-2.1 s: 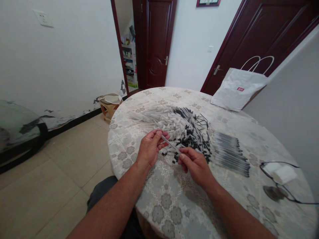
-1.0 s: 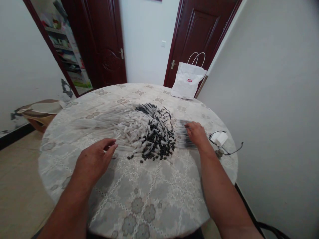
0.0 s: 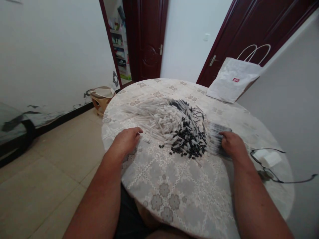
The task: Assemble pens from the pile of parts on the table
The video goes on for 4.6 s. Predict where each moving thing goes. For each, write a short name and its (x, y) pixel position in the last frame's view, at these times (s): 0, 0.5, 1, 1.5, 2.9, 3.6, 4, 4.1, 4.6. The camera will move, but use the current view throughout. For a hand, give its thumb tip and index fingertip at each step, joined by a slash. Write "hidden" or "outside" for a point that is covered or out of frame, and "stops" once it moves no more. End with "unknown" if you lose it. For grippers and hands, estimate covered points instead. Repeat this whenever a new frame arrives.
translucent pen barrel: hidden hidden hidden (158, 134) (155, 124) (159, 124) (162, 127) (164, 129) (159, 122)
thin black ink refill: hidden hidden hidden (205, 128) (198, 132) (192, 131) (186, 133) (178, 137) (204, 127)
left hand: (140, 136)/(144, 134) (148, 143)/(149, 142) (155, 140)/(157, 137) (156, 139)/(157, 140) (149, 120)/(148, 122) (149, 121)/(150, 122) (155, 122)/(153, 124) (159, 125)/(157, 126) (153, 122)/(150, 122)
right hand: (225, 138)/(220, 134) (206, 134)/(201, 130) (209, 134)/(204, 130) (206, 136)/(207, 136) (207, 131)/(203, 135) (207, 132)/(203, 136) (202, 134)/(199, 137) (194, 138)/(192, 140) (210, 131)/(207, 133)

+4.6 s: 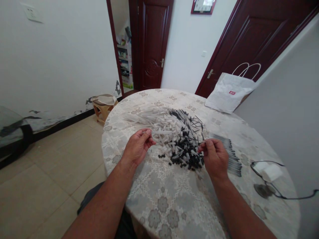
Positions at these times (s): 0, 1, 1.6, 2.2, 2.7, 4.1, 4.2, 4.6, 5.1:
translucent pen barrel: (159, 132) (163, 136) (176, 150) (162, 138) (163, 140) (169, 143) (169, 143) (170, 145) (171, 147)
thin black ink refill: (203, 137) (188, 140) hidden hidden hidden hidden hidden hidden hidden
small black pen end cap: hidden hidden hidden (171, 162) (175, 152) (184, 147) (184, 147) (185, 150) hidden
left hand: (153, 131)/(150, 131) (157, 134)/(154, 133) (169, 142)/(170, 145) (157, 134)/(159, 138) (162, 137)/(161, 140) (172, 144)/(171, 143) (172, 145)/(171, 144) (174, 146)/(172, 145) (175, 148)/(174, 146)
right hand: (208, 141)/(205, 143) (204, 143)/(202, 145) (189, 159)/(188, 160) (172, 164)/(171, 165) (177, 155)/(175, 154) (183, 150)/(184, 147) (184, 150)/(184, 147) (189, 149)/(184, 154) (187, 151)/(185, 162)

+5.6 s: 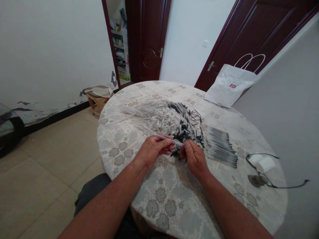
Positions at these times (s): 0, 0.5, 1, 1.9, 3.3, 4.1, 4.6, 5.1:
translucent pen barrel: (169, 139) (168, 139) (169, 139) (170, 138) (170, 137) (166, 137) (169, 138) (174, 147)
left hand: (173, 141)/(172, 140) (173, 141)/(172, 140) (173, 141)/(172, 140) (156, 133)/(156, 136) (153, 126)/(152, 129) (157, 128)/(157, 129) (159, 128)/(159, 128) (169, 139)/(168, 141)
right hand: (185, 144)/(183, 155) (185, 145)/(182, 151) (187, 144)/(183, 152) (188, 144)/(185, 143) (187, 145)/(186, 142) (179, 150)/(176, 145) (180, 145)/(178, 145) (181, 151)/(178, 152)

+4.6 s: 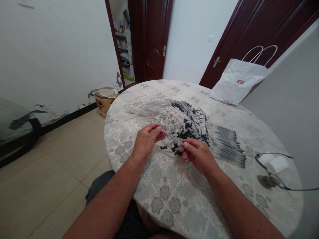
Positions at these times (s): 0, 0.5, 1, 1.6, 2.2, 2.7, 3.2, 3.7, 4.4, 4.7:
translucent pen barrel: (172, 137) (177, 145) (226, 127) (224, 128) hidden hidden hidden hidden hidden hidden
thin black ink refill: hidden hidden hidden hidden hidden (207, 130) (206, 130) (206, 130) (200, 133) (198, 130)
left hand: (162, 127)/(162, 127) (172, 137)/(171, 139) (169, 140)/(169, 139) (166, 142)/(167, 140) (166, 143)/(168, 141) (168, 143)/(170, 141) (168, 140)/(169, 139) (167, 134)/(168, 133) (164, 131)/(163, 129) (160, 137)/(162, 136)
right hand: (183, 143)/(180, 143) (184, 149)/(181, 150) (228, 132)/(224, 129) (225, 137)/(219, 135) (210, 138)/(207, 136) (211, 140)/(209, 137) (202, 139)/(204, 141) (202, 140)/(204, 141) (203, 139)/(206, 141) (201, 138)/(203, 140)

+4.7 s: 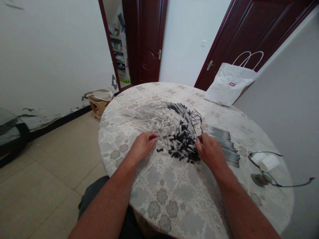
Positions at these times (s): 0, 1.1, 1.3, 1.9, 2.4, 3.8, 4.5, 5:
translucent pen barrel: hidden (148, 130) (147, 129) (147, 128) (150, 127) (170, 146) (162, 132) (157, 131)
thin black ink refill: (194, 131) (185, 136) (185, 137) (181, 138) (178, 140) hidden hidden hidden
left hand: (157, 140)/(159, 139) (142, 132)/(147, 128) (143, 133)/(146, 130) (145, 125)/(144, 126) (141, 122)/(141, 122) (173, 144)/(172, 145) (155, 129)/(155, 132) (152, 128)/(151, 131)
right hand: (198, 140)/(199, 142) (191, 142)/(188, 140) (191, 143)/(187, 140) (189, 144)/(185, 141) (187, 146)/(183, 143) (176, 161)/(175, 156) (188, 145)/(185, 143) (174, 158)/(173, 159)

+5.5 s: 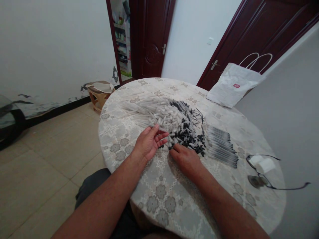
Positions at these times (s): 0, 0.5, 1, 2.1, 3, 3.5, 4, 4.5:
translucent pen barrel: (161, 131) (167, 134) (169, 135) (167, 135) (169, 136) stops
small black pen end cap: (170, 149) (180, 140) (179, 140) (181, 140) (184, 142) hidden hidden hidden
left hand: (160, 125)/(157, 129) (170, 133)/(168, 134) (171, 135)/(169, 134) (175, 138)/(171, 136) (177, 139)/(172, 138) stops
right hand: (175, 156)/(174, 158) (181, 144)/(181, 141) (180, 144)/(181, 142) (182, 143)/(181, 142) (187, 143)/(182, 149) (186, 144)/(182, 153) stops

